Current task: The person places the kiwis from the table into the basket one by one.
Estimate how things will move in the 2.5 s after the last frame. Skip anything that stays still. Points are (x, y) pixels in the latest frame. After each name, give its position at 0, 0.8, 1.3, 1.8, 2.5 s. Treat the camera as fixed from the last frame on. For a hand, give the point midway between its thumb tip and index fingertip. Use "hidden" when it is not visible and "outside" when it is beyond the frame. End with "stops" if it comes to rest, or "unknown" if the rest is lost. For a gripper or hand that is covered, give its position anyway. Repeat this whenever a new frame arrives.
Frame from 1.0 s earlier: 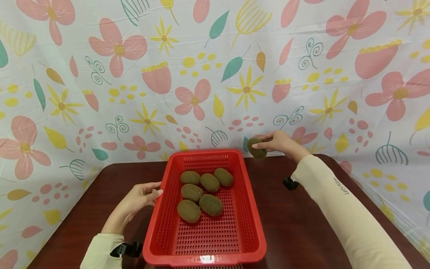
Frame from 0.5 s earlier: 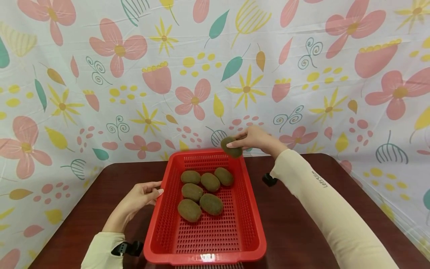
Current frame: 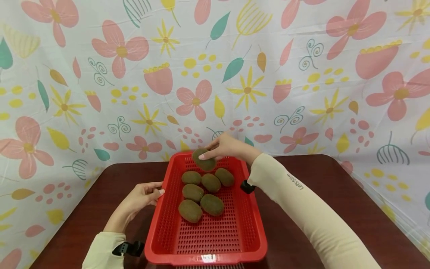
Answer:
brown kiwi: (204, 159) (181, 202) (182, 219) (182, 232) (186, 236)
right hand: (209, 154) (186, 200) (185, 216) (186, 229) (194, 230)

